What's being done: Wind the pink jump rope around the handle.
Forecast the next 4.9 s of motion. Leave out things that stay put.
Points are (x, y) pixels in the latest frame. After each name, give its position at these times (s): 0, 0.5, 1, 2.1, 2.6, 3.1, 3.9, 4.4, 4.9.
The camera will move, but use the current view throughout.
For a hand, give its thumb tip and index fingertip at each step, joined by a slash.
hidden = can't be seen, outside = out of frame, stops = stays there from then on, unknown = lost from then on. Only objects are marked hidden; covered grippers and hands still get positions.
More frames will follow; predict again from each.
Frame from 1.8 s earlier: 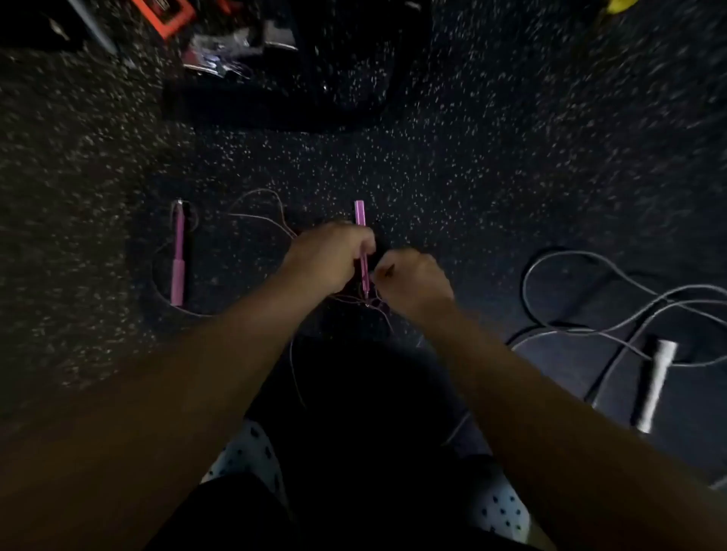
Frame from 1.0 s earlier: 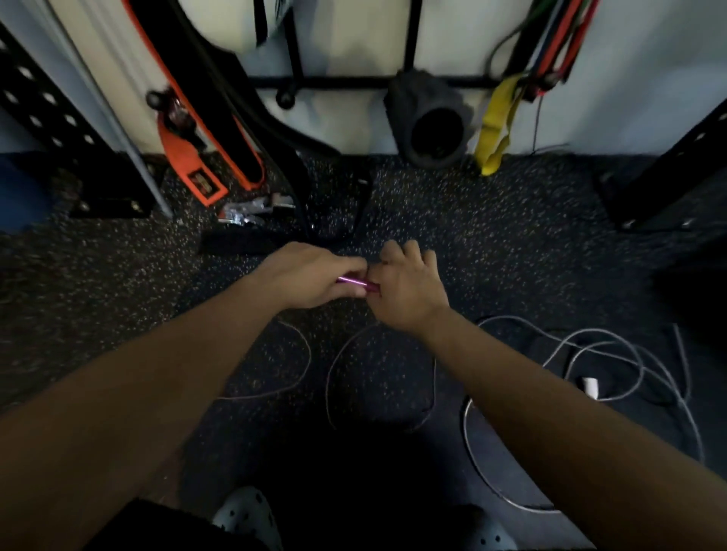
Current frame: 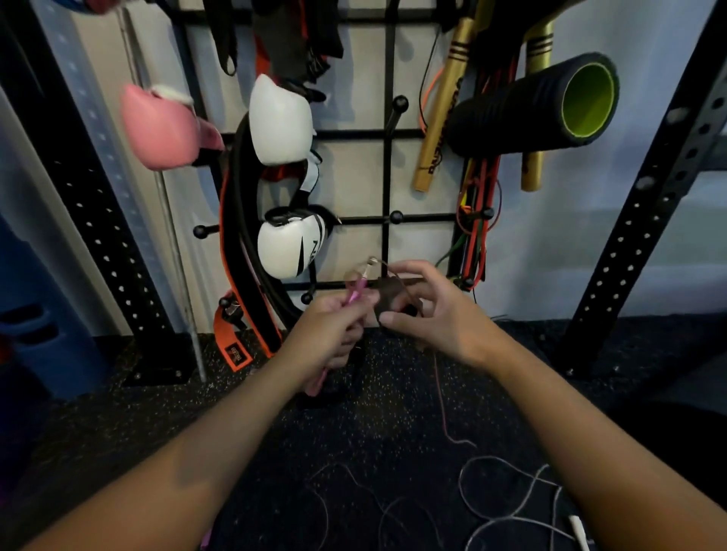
pink jump rope: (352, 295) (323, 312) (347, 340) (347, 317) (348, 324) (365, 340) (344, 340) (337, 306) (350, 335)
left hand: (378, 295)/(372, 319) (325, 251)/(365, 261) (376, 290)/(388, 331) (365, 261)/(400, 250) (381, 289)/(388, 328) (390, 307)/(398, 336) (384, 302)/(401, 321) (359, 268)/(375, 268) (387, 292)/(397, 327)
right hand: (384, 312)/(387, 276) (372, 312)/(358, 336) (383, 291)/(386, 296) (390, 300)/(379, 317) (386, 298)/(401, 305) (404, 281)/(409, 289) (420, 278)/(412, 289) (360, 357)/(353, 373) (407, 282)/(394, 289)

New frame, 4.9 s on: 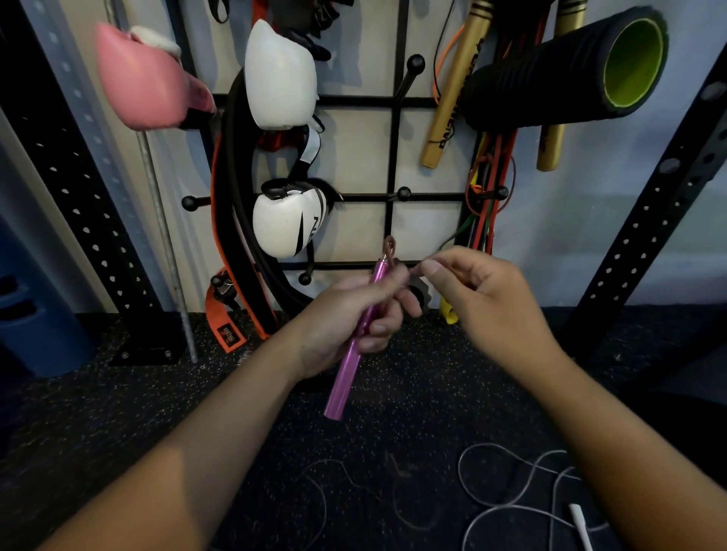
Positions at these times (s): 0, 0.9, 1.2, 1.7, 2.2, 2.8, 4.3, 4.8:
pink jump rope: (363, 323) (360, 330) (341, 277) (360, 336) (356, 320) (352, 319) (352, 327) (331, 278)
left hand: (408, 275)/(418, 315) (414, 291)/(431, 322) (358, 221)/(394, 217) (423, 300)/(417, 333) (406, 273)/(426, 295) (403, 272)/(422, 299) (400, 275)/(416, 304) (339, 207)/(376, 204)
right hand: (430, 264)/(415, 271) (447, 258)/(442, 280) (382, 324)/(358, 335) (426, 269)/(424, 281) (454, 259)/(439, 271) (459, 257)/(442, 271) (439, 267)/(425, 285) (395, 322)/(376, 350)

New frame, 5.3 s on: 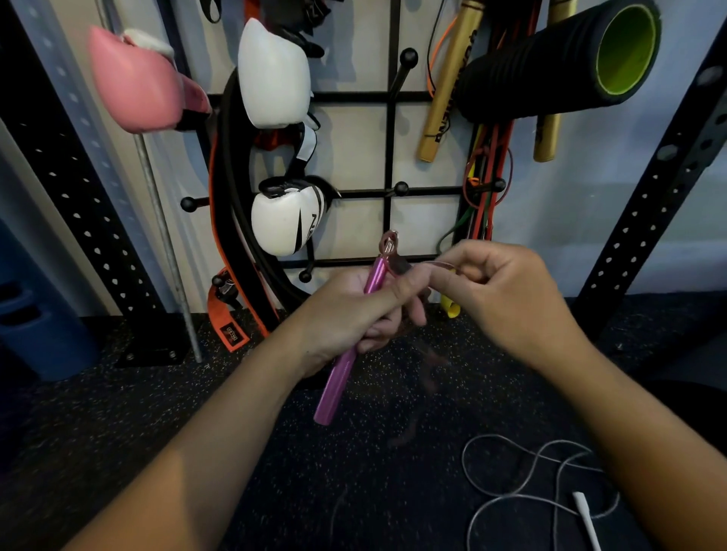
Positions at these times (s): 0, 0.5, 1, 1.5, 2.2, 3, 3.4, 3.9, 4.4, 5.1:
pink jump rope: (357, 325) (348, 323) (338, 329) (342, 286) (330, 346) (340, 340) (319, 325) (343, 302) (350, 345) (349, 346)
left hand: (420, 267)/(420, 319) (403, 267)/(416, 303) (399, 268)/(405, 308) (363, 223)/(392, 229) (404, 312)/(398, 347) (408, 296)/(418, 329) (396, 270)/(383, 305) (373, 248)/(391, 255) (419, 305)/(410, 341) (412, 299)/(413, 337)
right hand: (424, 267)/(426, 279) (437, 258)/(440, 278) (443, 256)/(430, 272) (373, 349)/(353, 351) (412, 289)/(404, 293) (454, 252)/(435, 263) (439, 257)/(422, 274) (379, 344)/(380, 368) (411, 306)/(418, 303) (422, 314)/(404, 291)

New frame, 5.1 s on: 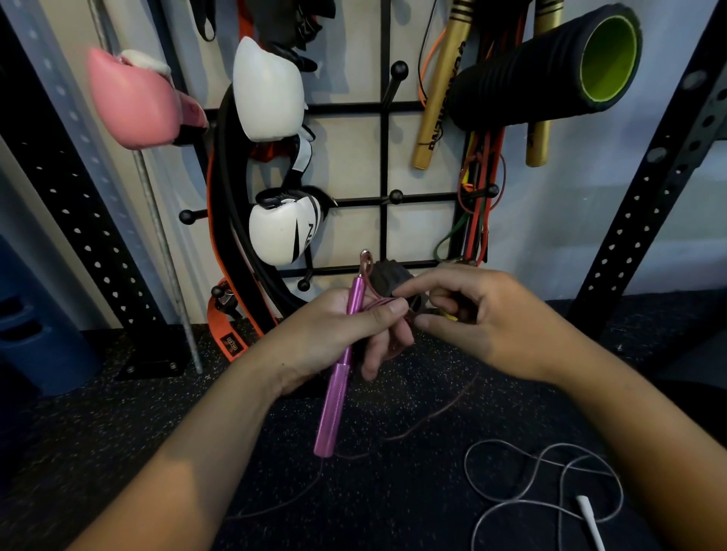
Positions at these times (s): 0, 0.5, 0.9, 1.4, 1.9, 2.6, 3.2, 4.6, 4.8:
pink jump rope: (344, 354) (323, 360) (323, 297) (350, 354) (332, 346) (329, 337) (295, 269) (330, 333) (333, 340)
left hand: (404, 306)/(406, 344) (400, 322)/(396, 358) (352, 231)/(394, 216) (411, 298)/(401, 338) (402, 297)/(399, 338) (385, 281)/(395, 316) (296, 182)/(333, 177) (388, 276)/(400, 314) (397, 282)/(406, 323)
right hand: (414, 322)/(396, 299) (420, 313)/(406, 303) (378, 308)/(360, 337) (399, 318)/(403, 329) (413, 286)/(414, 306) (429, 261)/(429, 294) (379, 312)/(378, 348) (442, 255)/(426, 275) (440, 247)/(432, 283)

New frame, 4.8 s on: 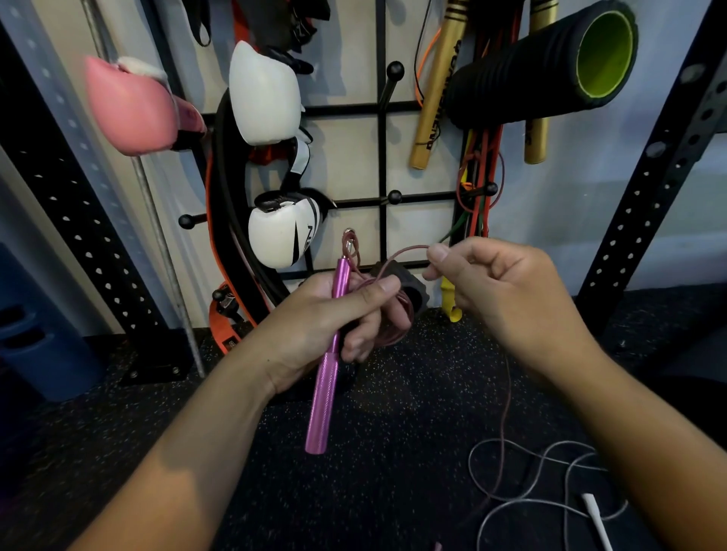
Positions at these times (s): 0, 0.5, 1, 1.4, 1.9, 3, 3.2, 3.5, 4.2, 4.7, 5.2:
pink jump rope: (333, 343) (331, 323) (304, 281) (345, 332) (335, 341) (317, 286) (303, 283) (335, 341) (340, 330) (339, 319) (333, 332)
left hand: (395, 283)/(405, 324) (380, 261)/(396, 304) (325, 218)/(356, 231) (396, 274)/(397, 329) (401, 301)/(403, 325) (326, 192)/(361, 201) (334, 225)/(354, 242) (391, 274)/(390, 334) (386, 274)/(405, 307) (391, 222)/(423, 270) (384, 282)/(377, 321)
right hand: (438, 247)/(430, 284) (431, 258)/(413, 266) (377, 333)/(354, 344) (398, 302)/(409, 320) (412, 275)/(428, 280) (399, 292)/(391, 326) (366, 339)/(352, 351) (399, 304)/(410, 310) (427, 255)/(420, 285) (424, 269)/(426, 313) (397, 316)/(395, 321)

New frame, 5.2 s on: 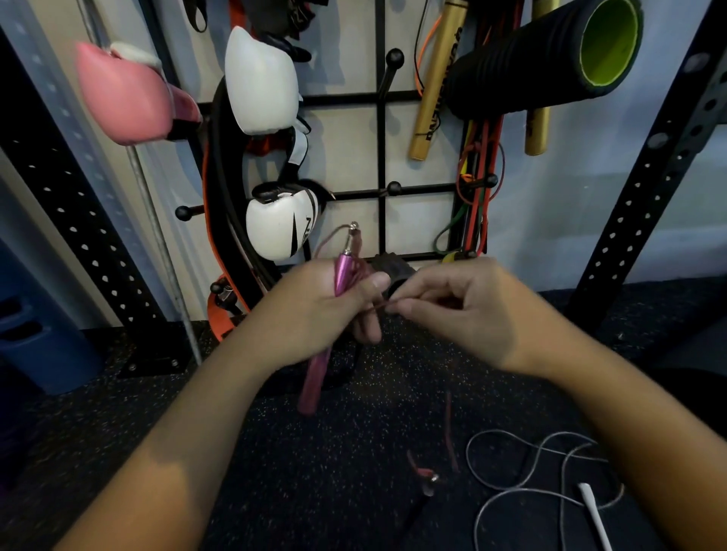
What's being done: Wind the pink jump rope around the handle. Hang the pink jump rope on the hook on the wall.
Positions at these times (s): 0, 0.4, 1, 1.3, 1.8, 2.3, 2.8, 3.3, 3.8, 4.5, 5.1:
pink jump rope: (332, 323) (335, 333) (331, 323) (322, 266) (346, 323) (356, 320) (357, 326) (361, 320) (390, 305) (459, 173) (415, 59)
left hand: (384, 272)/(376, 312) (394, 274)/(397, 321) (401, 282)/(397, 319) (336, 176)/(378, 199) (392, 266)/(380, 321) (411, 317)/(387, 339) (413, 317)/(402, 337) (413, 295)/(406, 313) (414, 249)/(416, 264) (463, 100)/(462, 112) (407, 11)/(402, 21)
right hand: (397, 307)/(395, 312) (416, 270)/(414, 282) (421, 256)/(411, 280) (400, 288)/(401, 335) (386, 305)/(394, 315) (397, 300)/(395, 306) (404, 269)/(398, 280) (413, 268)/(379, 255) (422, 250)/(405, 248) (495, 123)/(469, 110) (429, 22)/(412, 22)

